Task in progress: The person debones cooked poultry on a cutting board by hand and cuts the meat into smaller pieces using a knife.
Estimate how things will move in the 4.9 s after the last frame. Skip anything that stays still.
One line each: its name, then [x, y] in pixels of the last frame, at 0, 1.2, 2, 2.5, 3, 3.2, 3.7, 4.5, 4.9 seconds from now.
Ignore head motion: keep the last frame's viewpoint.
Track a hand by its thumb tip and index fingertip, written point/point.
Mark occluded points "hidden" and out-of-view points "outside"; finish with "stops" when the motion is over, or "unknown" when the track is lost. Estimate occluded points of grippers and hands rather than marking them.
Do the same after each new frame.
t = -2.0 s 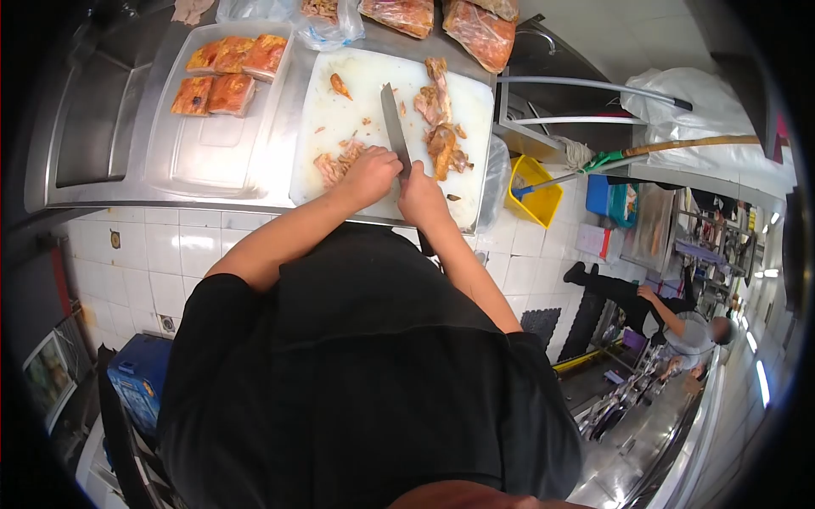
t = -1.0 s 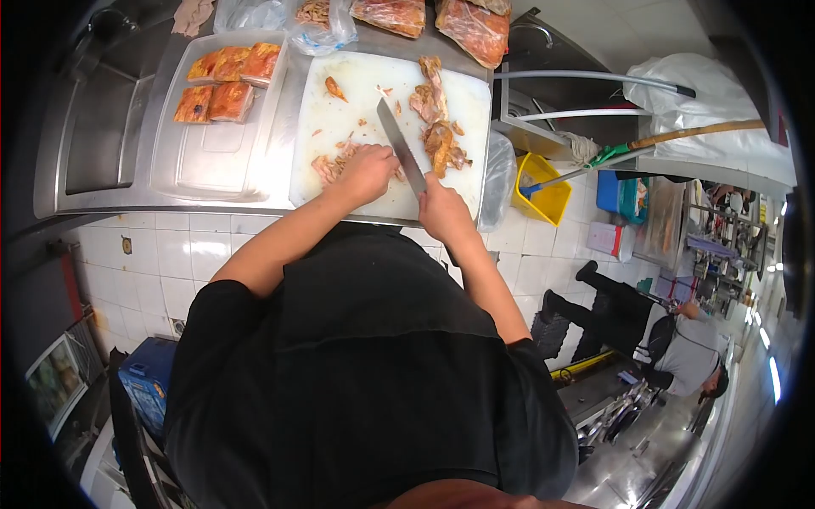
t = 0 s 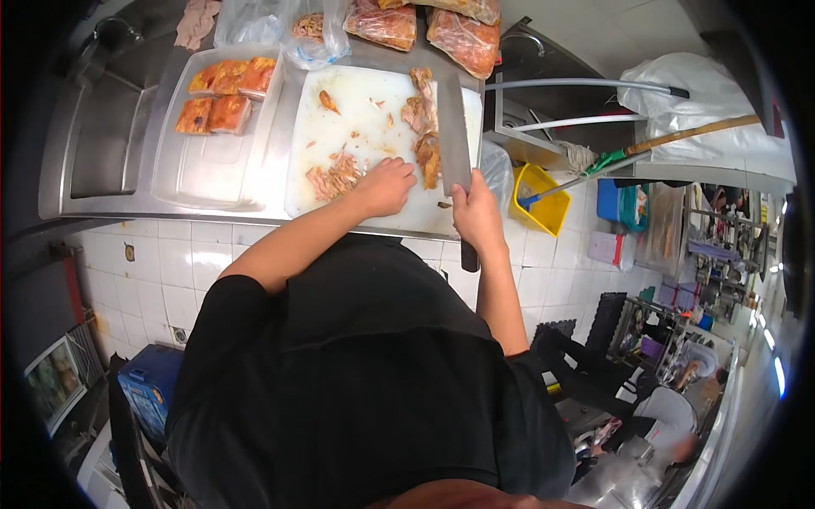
large kitchen knife: [456, 153] [481, 185] [401, 154] [394, 145] [393, 141] [398, 155] [393, 153] [390, 142] [392, 141]
pale chunk of cooked poultry: [416, 115] [399, 165] [397, 187] stops
left hand: [404, 192]/[406, 188] [389, 167]/[398, 162] [388, 179]/[391, 173] [387, 176]/[389, 173] [390, 174]/[391, 172] [388, 176]/[391, 174] [383, 178]/[387, 175] stops
right hand: [454, 188]/[463, 176] [480, 225]/[489, 214] [420, 200]/[421, 190] [408, 191]/[415, 181] [409, 182]/[414, 175] [420, 198]/[424, 189] [409, 207]/[413, 195] [402, 189]/[407, 178] [405, 180]/[413, 171]

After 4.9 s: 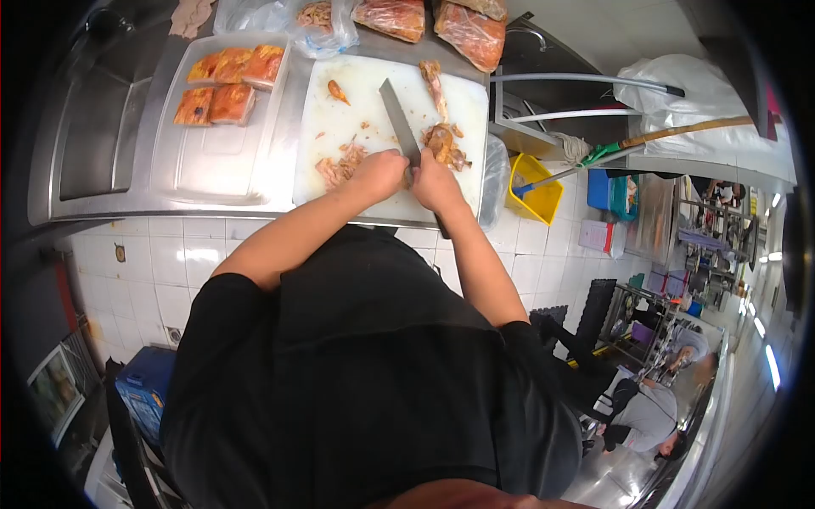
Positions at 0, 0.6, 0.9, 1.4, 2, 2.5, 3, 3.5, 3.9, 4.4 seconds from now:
large kitchen knife: [404, 132] [398, 136] [397, 137] [396, 141] [395, 141] [485, 157] [506, 165] [515, 176] [495, 168] [466, 165]
golden-brown piece of poultry: [439, 144] [439, 144] [439, 144] [439, 144] [439, 144] [439, 144] [439, 144] [439, 155] [406, 160] [406, 157]
left hand: [395, 175]/[397, 171] [390, 176]/[395, 170] [385, 174]/[391, 172] [381, 175]/[388, 174] [383, 179]/[388, 177] [430, 177]/[435, 166] [377, 178]/[380, 171] [435, 153]/[434, 133] [402, 143]/[400, 134] [572, 338]/[571, 315]
right hand: [417, 172]/[424, 163] [414, 188]/[418, 173] [411, 185]/[414, 172] [410, 193]/[414, 182] [401, 191]/[407, 182] [477, 192]/[483, 184] [500, 202]/[505, 194] [507, 212]/[513, 201] [495, 205]/[500, 196] [471, 204]/[476, 192]

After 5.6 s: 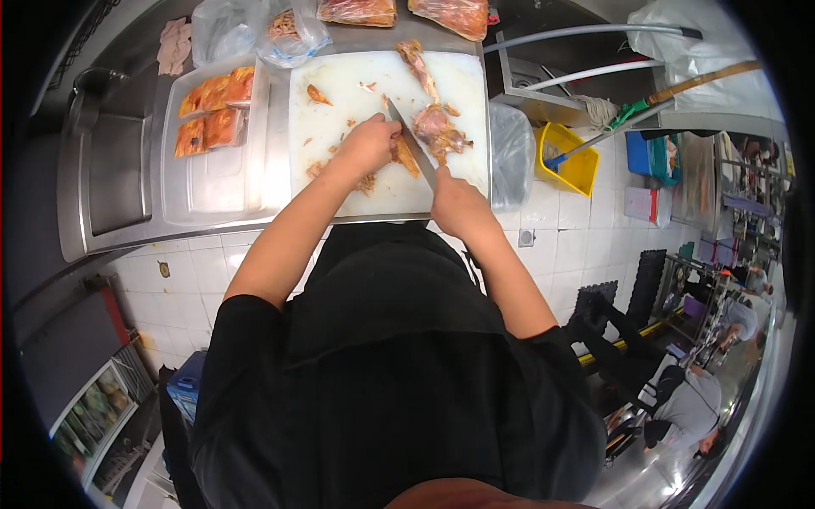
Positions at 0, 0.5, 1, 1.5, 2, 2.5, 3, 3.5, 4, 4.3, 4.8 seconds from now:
large kitchen knife: [416, 153] [413, 147] [404, 127] [401, 119] [396, 115] [393, 120] [391, 114] [391, 111] [389, 115] stops
golden-brown piece of poultry: [404, 154] [406, 158] [401, 152] [400, 148] [395, 147] [394, 150] [392, 153] [388, 146] stops
left hand: [391, 144]/[392, 138] [389, 147]/[395, 137] [387, 149]/[394, 137] [388, 145]/[394, 131] [380, 142]/[386, 134] [386, 139]/[386, 135] [386, 144]/[387, 138] [373, 144]/[375, 143] [377, 144]/[381, 139] stops
right hand: [442, 192]/[444, 182] [436, 201]/[439, 188] [420, 179]/[424, 166] [419, 163]/[424, 149] [418, 159]/[421, 145] [410, 158]/[417, 148] [405, 159]/[411, 146] [405, 152]/[413, 141] [405, 151]/[412, 140] [401, 150]/[408, 142] [393, 158]/[402, 149]

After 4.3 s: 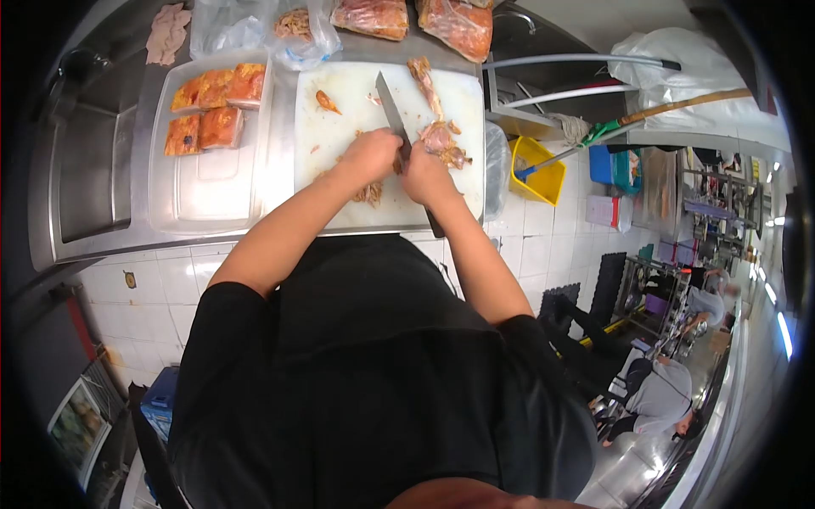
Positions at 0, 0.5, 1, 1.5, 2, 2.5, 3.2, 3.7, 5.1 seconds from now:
large kitchen knife: [395, 123] [394, 125] [399, 138] [389, 121] [396, 133] [390, 130] [392, 137] [407, 122] [486, 157]
golden-brown piece of poultry: [399, 164] [396, 161] [395, 161] [394, 160] [392, 162] [390, 162] [390, 155] [393, 151] [420, 162]
left hand: [385, 160]/[390, 154] [387, 155]/[389, 154] [383, 150]/[387, 150] [379, 154]/[384, 152] [375, 153]/[382, 152] [376, 153]/[381, 152] [373, 151]/[379, 149] [374, 151]/[377, 146] [412, 165]/[417, 157]
right hand: [410, 164]/[415, 157] [401, 171]/[409, 163] [418, 177]/[421, 165] [402, 163]/[407, 153] [410, 173]/[414, 165] [399, 171]/[405, 167] [412, 182]/[415, 170] [415, 156]/[422, 143] [484, 192]/[486, 189]

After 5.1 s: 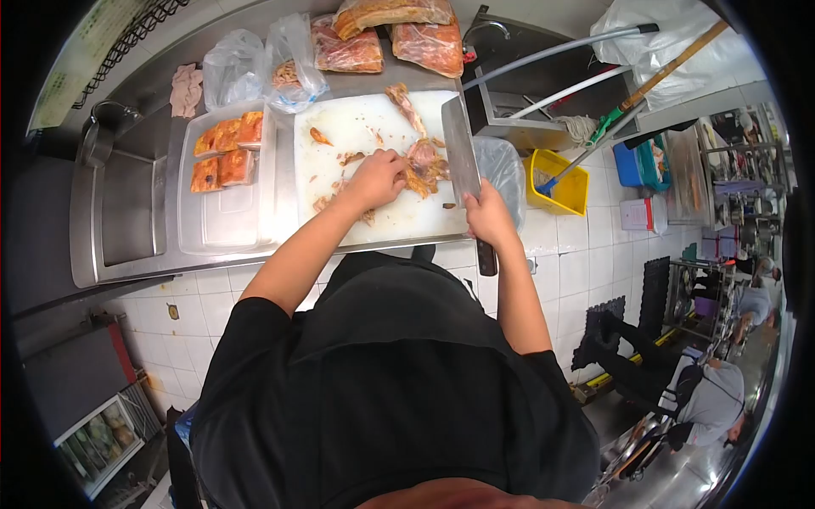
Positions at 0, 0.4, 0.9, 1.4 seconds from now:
large kitchen knife: [462, 160] [437, 187] [411, 193] [398, 189]
golden-brown piece of poultry: [405, 178] [381, 182] [374, 182] [374, 185]
left hand: [398, 182]/[401, 174] [369, 184]/[370, 180] [361, 184]/[363, 181] [367, 180]/[369, 177]
right hand: [466, 195]/[470, 193] [457, 221]/[460, 213] [434, 226]/[438, 217] [423, 224]/[426, 213]

